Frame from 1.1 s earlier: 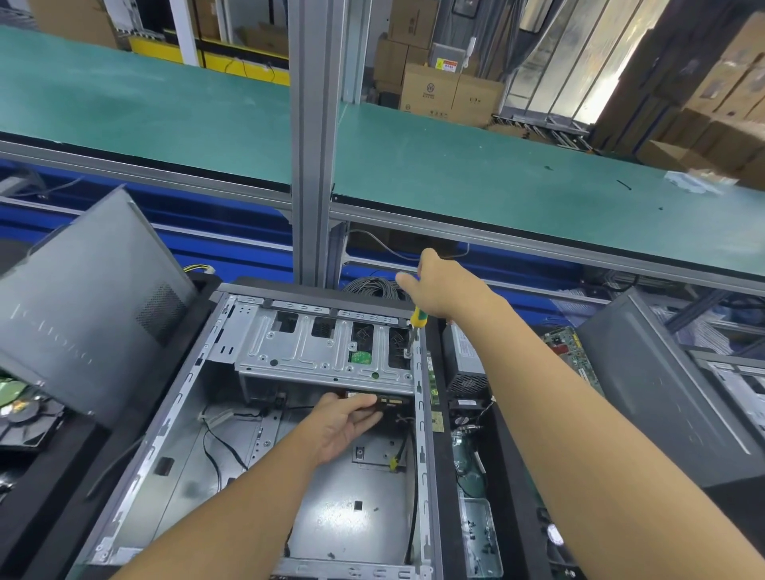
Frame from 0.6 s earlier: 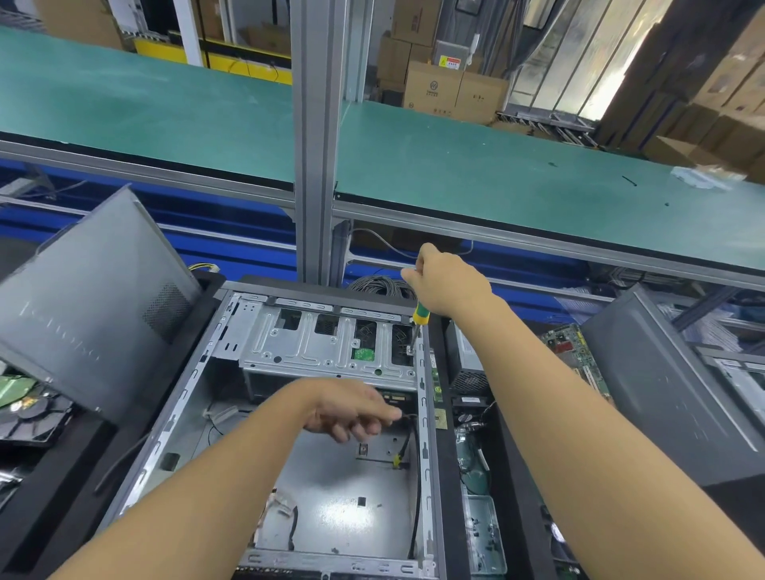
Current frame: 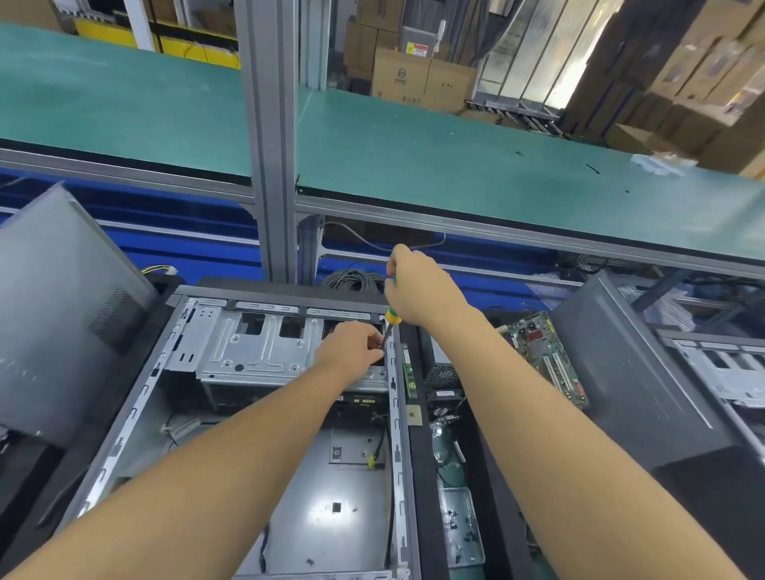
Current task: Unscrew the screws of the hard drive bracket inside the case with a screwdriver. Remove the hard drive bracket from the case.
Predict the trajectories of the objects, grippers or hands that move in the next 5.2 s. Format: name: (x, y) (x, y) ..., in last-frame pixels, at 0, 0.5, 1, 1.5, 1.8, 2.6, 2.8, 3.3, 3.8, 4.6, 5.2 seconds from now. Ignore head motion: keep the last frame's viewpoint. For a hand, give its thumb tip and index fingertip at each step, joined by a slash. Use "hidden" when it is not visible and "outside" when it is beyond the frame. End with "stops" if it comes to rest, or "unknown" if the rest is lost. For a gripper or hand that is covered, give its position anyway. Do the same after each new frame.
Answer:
yellow and green screwdriver: (392, 317) (395, 308) (453, 302) (546, 409) (558, 433) (411, 454) (406, 474) (402, 482) hidden hidden hidden
black hard drive with green circuit board: (353, 366) (353, 366) (353, 366) (353, 366) (353, 366) (353, 366) (353, 366) (353, 366) (353, 366) (346, 420) (301, 464)
left hand: (380, 348)/(381, 340) (381, 342)/(380, 340) (412, 342)/(413, 343) (480, 490)/(485, 496) (470, 484)/(474, 488) (373, 385)/(386, 387) (359, 400)/(372, 397) (341, 415)/(356, 413) (320, 411)/(315, 413) (332, 424)/(327, 418) (290, 458)/(293, 441)
right hand: (396, 276)/(396, 271) (397, 270)/(395, 268) (457, 265)/(465, 265) (553, 386)/(560, 383) (567, 410)/(571, 404) (412, 472)/(416, 476) (406, 504)/(409, 493) (397, 493)/(406, 492) (416, 399)/(410, 395) (332, 438)/(322, 448) (334, 455)/(326, 460)

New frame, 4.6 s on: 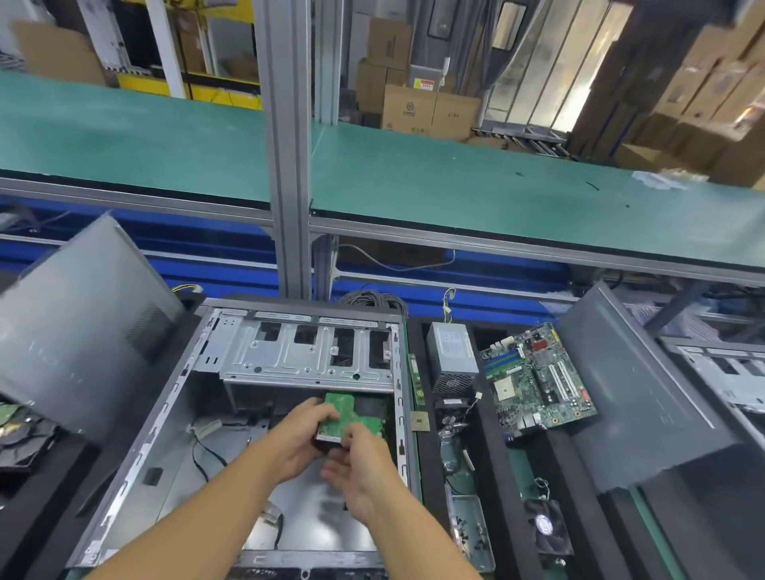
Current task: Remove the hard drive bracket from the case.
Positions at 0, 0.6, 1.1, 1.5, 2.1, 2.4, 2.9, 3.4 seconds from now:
black hard drive with green circuit board: (354, 416) (311, 457) (302, 419) (375, 374) (566, 408) (593, 431) (568, 444) (537, 456)
left hand: (341, 422)/(337, 417) (303, 451)/(306, 437) (293, 421)/(299, 401) (365, 367)/(383, 341) (525, 386)/(538, 361) (526, 445)/(529, 447) (542, 527)/(523, 492) (538, 532)/(531, 521)
right hand: (341, 433)/(332, 441) (342, 447)/(335, 451) (335, 379)/(345, 391) (398, 375)/(408, 370) (586, 424)/(598, 408) (597, 437)/(612, 430) (568, 447)/(584, 442) (534, 460)/(550, 455)

